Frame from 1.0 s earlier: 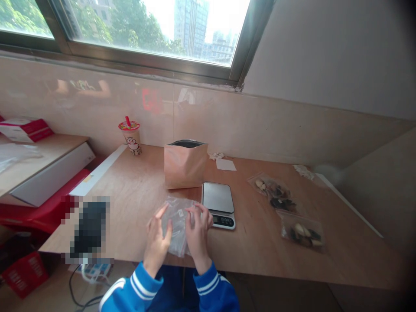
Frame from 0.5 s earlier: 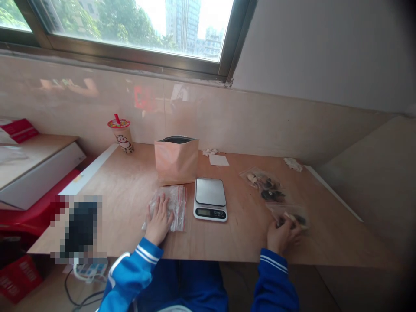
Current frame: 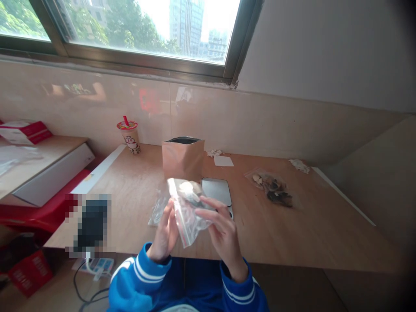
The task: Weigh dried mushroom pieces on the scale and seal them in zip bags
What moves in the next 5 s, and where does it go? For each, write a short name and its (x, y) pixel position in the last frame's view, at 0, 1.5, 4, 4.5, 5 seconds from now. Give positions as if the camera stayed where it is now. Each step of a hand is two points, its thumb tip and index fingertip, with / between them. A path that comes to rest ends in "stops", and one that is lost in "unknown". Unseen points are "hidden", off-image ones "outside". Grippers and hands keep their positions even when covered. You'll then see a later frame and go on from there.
clear zip bag with red seal: (189, 208) (187, 223) (169, 199) (174, 199) (175, 200)
handful of dried mushroom pieces: (192, 194) hidden (171, 199) (179, 188) (186, 126)
left hand: (174, 199)/(188, 197) (188, 206)/(190, 213) unknown
right hand: (209, 216)/(197, 212) (185, 210)/(187, 222) (167, 201)/(167, 190) (186, 185)/(187, 180) (192, 124)/(192, 117)

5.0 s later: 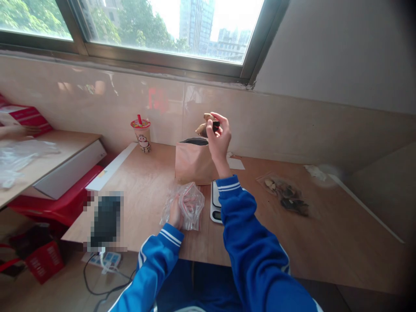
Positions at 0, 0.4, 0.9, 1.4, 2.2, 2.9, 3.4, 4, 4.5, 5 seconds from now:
clear zip bag with red seal: (190, 203) (191, 205) (192, 205) (191, 206) (192, 201) (193, 195) (188, 190) (191, 200) (197, 203) (187, 204)
handful of dried mushroom pieces: (208, 128) (193, 140) (196, 150) (194, 151) hidden hidden hidden hidden hidden hidden
right hand: (210, 125)/(210, 118) (190, 141)/(187, 136) (192, 147)/(186, 145) (193, 145)/(190, 146) (195, 147)/(192, 146) (201, 171)/(198, 172) (188, 213)/(189, 207) (196, 225)/(194, 226) (197, 201)/(197, 200) (223, 205)/(221, 200)

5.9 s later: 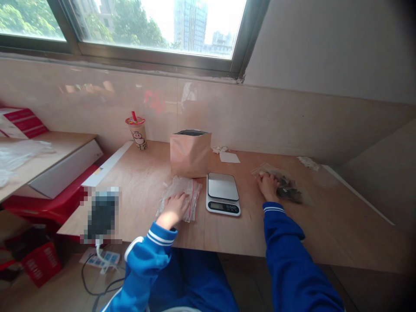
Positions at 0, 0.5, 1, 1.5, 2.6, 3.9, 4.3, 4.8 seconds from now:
clear zip bag with red seal: (182, 197) (178, 204) stops
clear zip bag with red seal: (262, 171) (261, 170) (219, 221) (210, 206) (208, 206) (200, 204) (211, 206) (202, 199)
handful of dried mushroom pieces: (261, 173) (260, 172) (225, 215) (208, 197) (207, 196) (199, 200) (207, 206) (196, 196)
left hand: (188, 202)/(191, 198) (205, 203)/(202, 195) (199, 202)/(209, 215) (215, 223)/(215, 224) (202, 210)/(202, 223) (199, 209)/(199, 218) (182, 204)/(184, 213) (184, 195)/(197, 191)

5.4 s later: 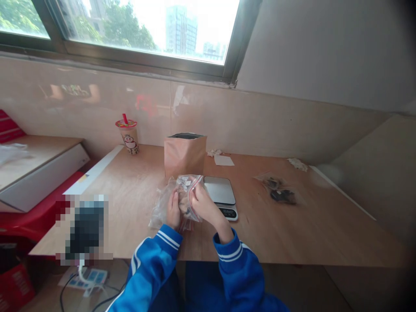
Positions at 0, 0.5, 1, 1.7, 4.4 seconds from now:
clear zip bag with red seal: (188, 196) (186, 196) (181, 197) (182, 193) (177, 184)
handful of dried mushroom pieces: (185, 202) (185, 201) (189, 181) (180, 130) hidden
right hand: (190, 191)/(187, 177) (180, 199)/(181, 192) (187, 179)/(188, 175) (179, 128)/(176, 127) unknown

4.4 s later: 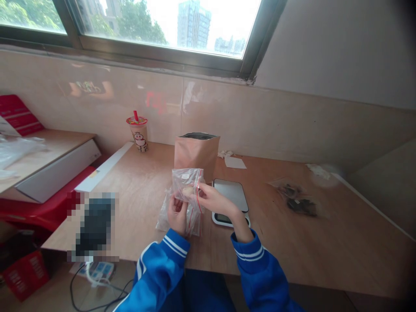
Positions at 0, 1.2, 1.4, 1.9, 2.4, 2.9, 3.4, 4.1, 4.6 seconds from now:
clear zip bag with red seal: (187, 187) (191, 184) (204, 184) (207, 191) (194, 196) (194, 202) (175, 207) stops
clear zip bag with red seal: (289, 191) (289, 191) (289, 191) (289, 191) (289, 191) (288, 190) (286, 187) (211, 201) (208, 196)
handful of dried mushroom pieces: (290, 191) (290, 191) (290, 191) (290, 191) (290, 191) (291, 190) (274, 191) (218, 195) (215, 195)
left hand: (188, 197)/(181, 191) (189, 205)/(183, 194) (185, 201)/(189, 191) (191, 192)/(185, 190) (183, 190)/(174, 184) (199, 206)/(200, 193) (190, 201)/(187, 198) (193, 190)/(205, 201) (211, 207)/(216, 216)

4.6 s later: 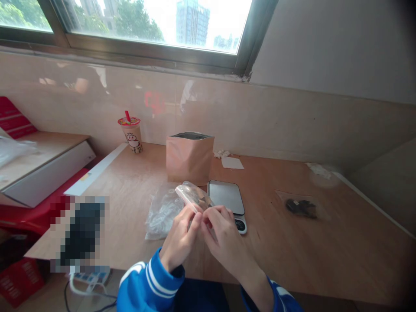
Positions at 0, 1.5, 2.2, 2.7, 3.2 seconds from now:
clear zip bag with red seal: (196, 201) (196, 197) (177, 189) (171, 196) hidden
handful of dried mushroom pieces: (203, 200) (191, 196) (176, 192) (174, 199) (178, 197)
left hand: (200, 212)/(206, 221) (182, 200)/(197, 196) unknown
right hand: (202, 220)/(204, 229) (231, 190)/(226, 203) (184, 190)/(179, 187) (175, 198)/(173, 193) (187, 186)/(188, 181)

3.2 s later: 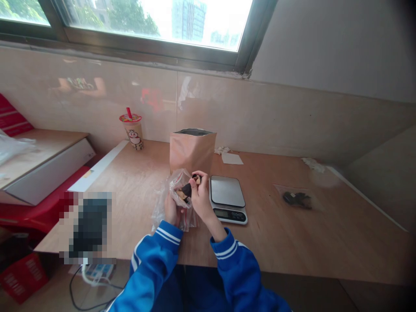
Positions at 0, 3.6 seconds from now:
right hand: (192, 180)/(192, 176) (183, 197)/(180, 191)

